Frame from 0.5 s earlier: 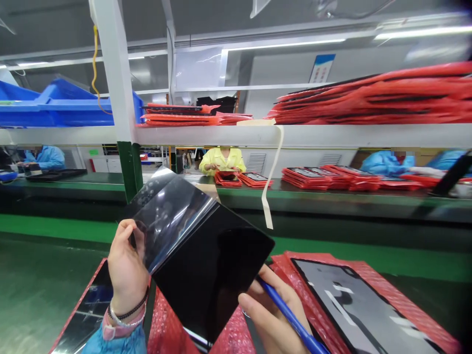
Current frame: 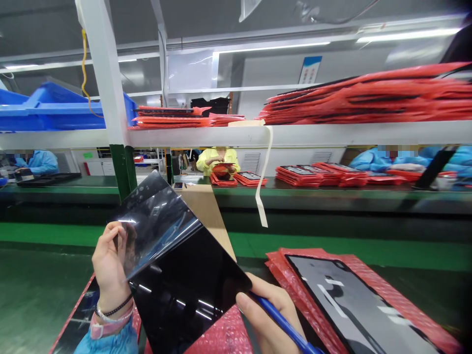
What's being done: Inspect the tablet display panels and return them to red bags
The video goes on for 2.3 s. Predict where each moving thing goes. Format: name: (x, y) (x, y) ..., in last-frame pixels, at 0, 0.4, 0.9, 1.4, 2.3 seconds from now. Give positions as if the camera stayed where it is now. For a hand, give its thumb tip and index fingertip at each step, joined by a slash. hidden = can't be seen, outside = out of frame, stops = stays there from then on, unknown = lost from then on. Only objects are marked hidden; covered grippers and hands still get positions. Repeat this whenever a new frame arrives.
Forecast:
black tablet display panel with clear film: (177, 264) (184, 272) (193, 282) (189, 281) (210, 295)
blue pen: (286, 326) (285, 327) (284, 327) (256, 307) hidden

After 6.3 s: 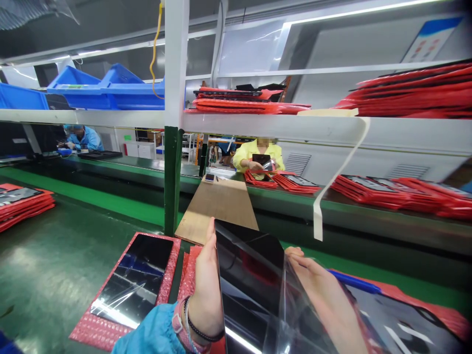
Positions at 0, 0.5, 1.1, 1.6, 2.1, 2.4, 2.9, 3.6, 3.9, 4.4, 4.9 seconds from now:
black tablet display panel with clear film: (258, 300) (261, 295) (255, 308) (227, 323) (236, 334) (170, 306) (133, 284) (141, 280) stops
black tablet display panel with clear film: hidden hidden hidden hidden hidden (255, 350) (255, 350) (255, 350) (255, 350) (257, 350) (307, 324)
red bubble wrap bag: (192, 280) (192, 280) (192, 280) (192, 280) (233, 330) (175, 306) (140, 290) (143, 277) stops
blue pen: (353, 281) (335, 277) (316, 272) (251, 281) (259, 292) (297, 331) (318, 340) outside outside outside (398, 353)
left hand: (212, 245)/(231, 222) (212, 236)/(229, 216) (207, 233)/(224, 228) (186, 303)/(185, 294) (213, 295)/(211, 277) (161, 270)/(165, 253) (131, 259)/(133, 248) (189, 299)/(191, 284) (192, 297)/(195, 280) (215, 301)/(214, 286) (218, 241)/(212, 224)

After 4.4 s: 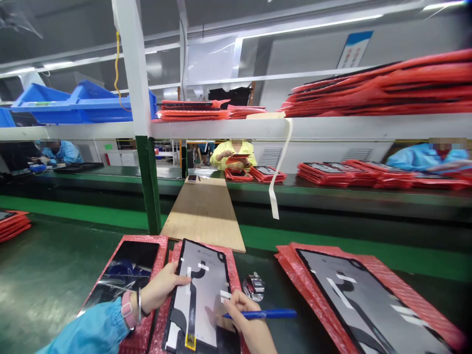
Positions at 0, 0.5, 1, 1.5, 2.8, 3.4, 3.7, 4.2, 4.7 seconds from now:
black tablet display panel with clear film: (202, 297) (204, 256) (213, 232) (212, 228) (205, 224) (193, 228) (204, 232) (197, 239) (198, 241)
blue pen: (262, 315) (309, 287) (294, 281) (317, 286) (296, 284) (284, 276) (298, 282) (296, 275) (297, 274)
left hand: (193, 286)/(194, 274) (187, 231)/(185, 219) (184, 224)/(178, 206) (183, 225)/(180, 205) (184, 220)/(181, 206) (185, 218)/(187, 211) (188, 223)/(189, 210) (192, 226)/(193, 214) (191, 225)/(193, 214)
right hand: (224, 296)/(234, 316) (269, 244)/(252, 239) (241, 243)/(239, 252) (253, 256)/(247, 244) (237, 260)/(235, 237) (244, 250)/(239, 241) (242, 246)/(250, 267) (242, 246)/(242, 244) (247, 243)/(249, 236)

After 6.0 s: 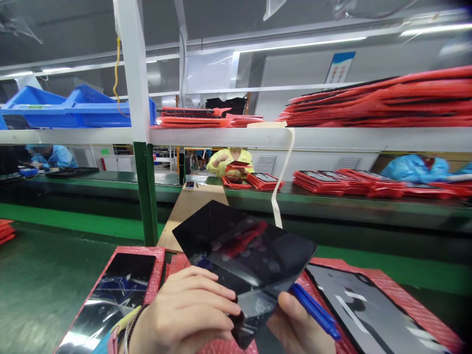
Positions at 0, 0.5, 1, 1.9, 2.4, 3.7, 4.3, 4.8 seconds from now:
black tablet display panel with clear film: (243, 264) (261, 260) (193, 230) (193, 229) (199, 235) (195, 269) (204, 278) (202, 278)
blue pen: (316, 311) (360, 328) (280, 305) (273, 309) (291, 317) outside (301, 341) (285, 313)
left hand: (232, 339)/(239, 339) (197, 241)/(190, 251) (145, 239)/(145, 242) (143, 245)/(145, 248) (139, 225)/(139, 228) (140, 226)/(140, 231) (148, 240)/(156, 257) (146, 243)/(155, 265)
right hand: (279, 285)/(268, 268) (317, 295)/(277, 260) (238, 283)/(255, 234) (236, 283)/(262, 234) (245, 301)/(245, 246) (257, 297)/(243, 314) (233, 315)/(228, 309) (232, 334)/(264, 257)

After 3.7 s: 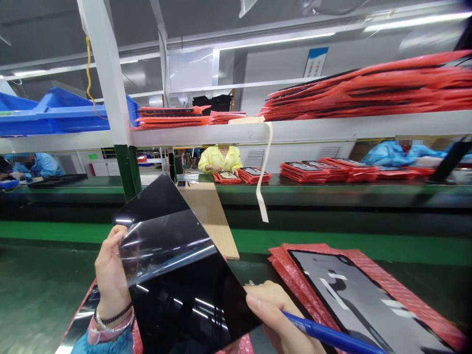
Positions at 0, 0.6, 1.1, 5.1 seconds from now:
black tablet display panel with clear film: (181, 270) (188, 279) (183, 280) (242, 288)
blue pen: (330, 336) (279, 329) (262, 305) (288, 270)
left hand: (123, 232)/(123, 238) (129, 247)/(139, 263) (126, 250)/(138, 271) unknown
right hand: (240, 292)/(229, 310) (216, 312)/(213, 307) (215, 332)/(242, 252) (258, 253)/(266, 240)

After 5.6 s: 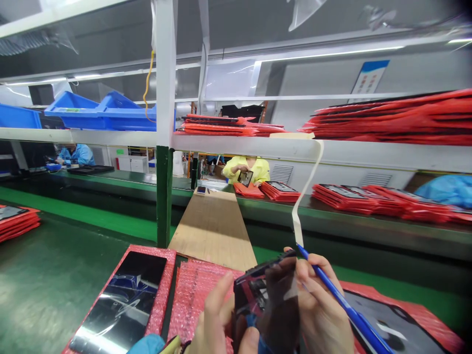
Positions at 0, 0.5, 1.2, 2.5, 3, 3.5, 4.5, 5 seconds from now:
black tablet display panel with clear film: (267, 305) (266, 306) (271, 308) (255, 304) (262, 311) (236, 322) outside outside
blue pen: (343, 302) (352, 302) (365, 305) hidden (365, 304) (329, 268) (312, 259) (323, 275)
right hand: (300, 270)/(308, 263) (304, 273)/(315, 270) (321, 282)/(332, 281) unknown

